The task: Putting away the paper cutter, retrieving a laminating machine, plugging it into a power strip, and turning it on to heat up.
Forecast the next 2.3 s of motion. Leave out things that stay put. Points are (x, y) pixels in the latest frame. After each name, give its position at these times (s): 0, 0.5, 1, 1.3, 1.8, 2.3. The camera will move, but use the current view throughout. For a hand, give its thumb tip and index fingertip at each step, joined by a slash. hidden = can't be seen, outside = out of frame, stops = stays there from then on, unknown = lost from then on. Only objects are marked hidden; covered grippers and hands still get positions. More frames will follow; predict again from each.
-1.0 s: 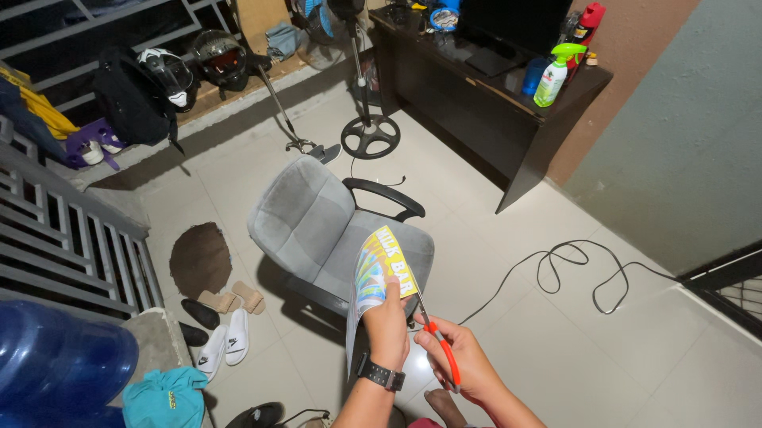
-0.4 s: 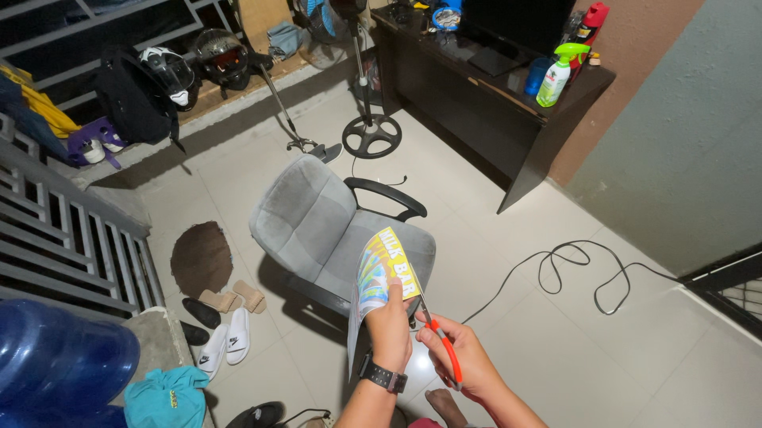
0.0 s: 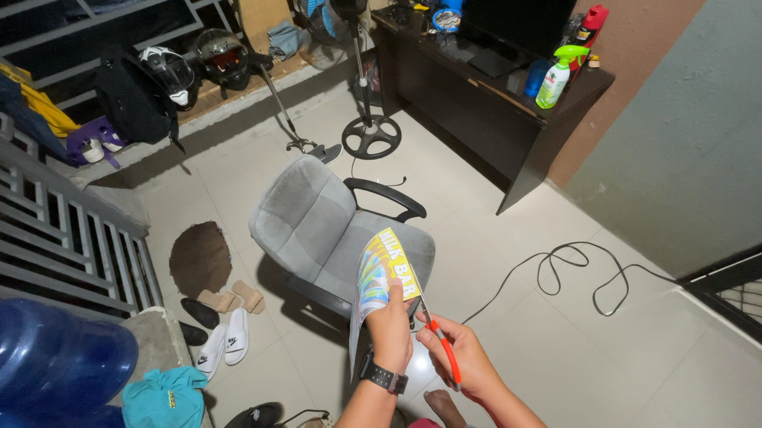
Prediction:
colorful Milk Bar printed sheet: (385, 272) (384, 273) (383, 273) (383, 274) (382, 275) (365, 279)
left hand: (397, 287)/(389, 273) (395, 287)/(386, 272) (397, 288)/(387, 273) (396, 289)/(387, 276) (394, 289)/(386, 276) (377, 297)/(370, 284)

